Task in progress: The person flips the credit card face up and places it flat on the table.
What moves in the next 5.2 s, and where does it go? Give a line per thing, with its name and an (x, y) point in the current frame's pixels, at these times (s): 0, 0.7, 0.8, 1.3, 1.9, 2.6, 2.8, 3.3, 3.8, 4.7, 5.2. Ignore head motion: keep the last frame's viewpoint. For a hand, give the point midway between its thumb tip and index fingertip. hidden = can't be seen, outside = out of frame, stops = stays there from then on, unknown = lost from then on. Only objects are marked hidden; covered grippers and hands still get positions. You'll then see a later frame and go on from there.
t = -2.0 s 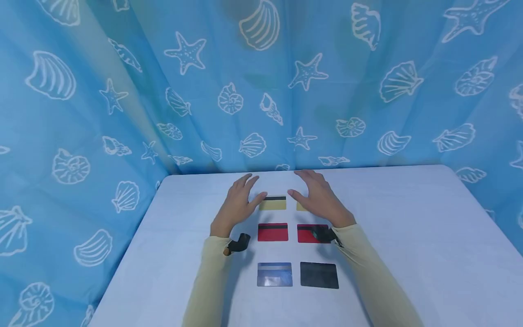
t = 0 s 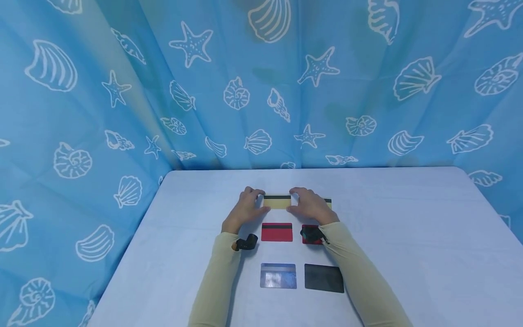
left hand: (271, 199) (272, 200) (272, 200) (272, 201) (272, 201) (273, 200) (275, 200) (279, 199) (284, 199) (287, 199) (288, 199)

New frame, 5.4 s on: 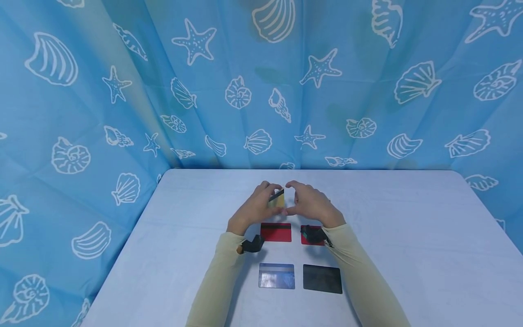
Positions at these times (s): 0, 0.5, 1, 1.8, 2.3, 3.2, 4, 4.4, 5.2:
left hand: (286, 198) (284, 197) (283, 196) (286, 195) (287, 194) (280, 191) (275, 191) (274, 192) (273, 197)

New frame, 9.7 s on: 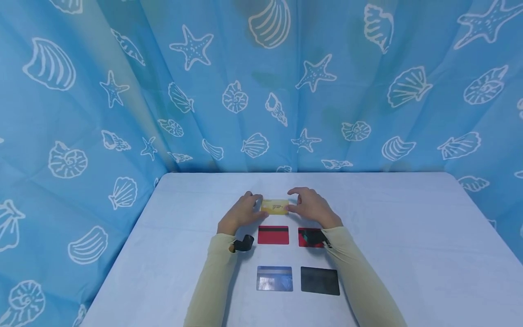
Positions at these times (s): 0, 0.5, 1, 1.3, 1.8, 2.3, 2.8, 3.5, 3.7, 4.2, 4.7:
left hand: (269, 204) (270, 196) (282, 195) (290, 198) (300, 203) (301, 205) stops
right hand: (290, 199) (302, 189) (315, 188) (319, 193) (323, 200) (325, 205) stops

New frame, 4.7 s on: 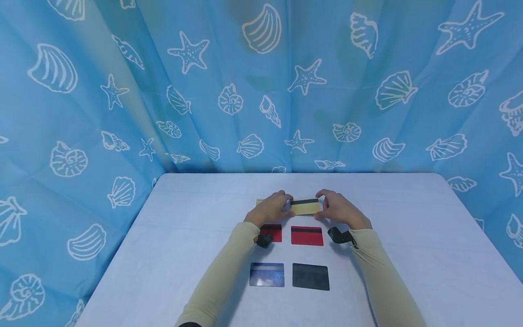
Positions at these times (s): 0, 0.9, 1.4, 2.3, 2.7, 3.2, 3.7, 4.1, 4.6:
left hand: (297, 205) (303, 201) (306, 201) (313, 200) stops

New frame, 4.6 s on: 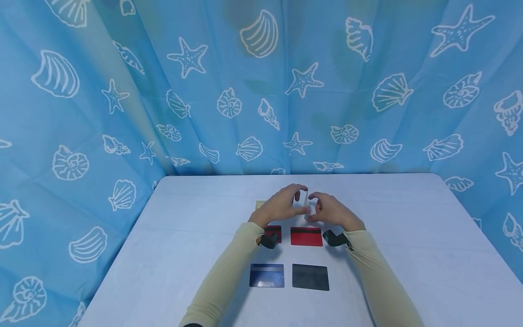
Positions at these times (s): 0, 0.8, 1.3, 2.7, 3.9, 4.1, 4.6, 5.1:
left hand: (310, 199) (310, 198) (310, 198) (300, 196) (295, 203) stops

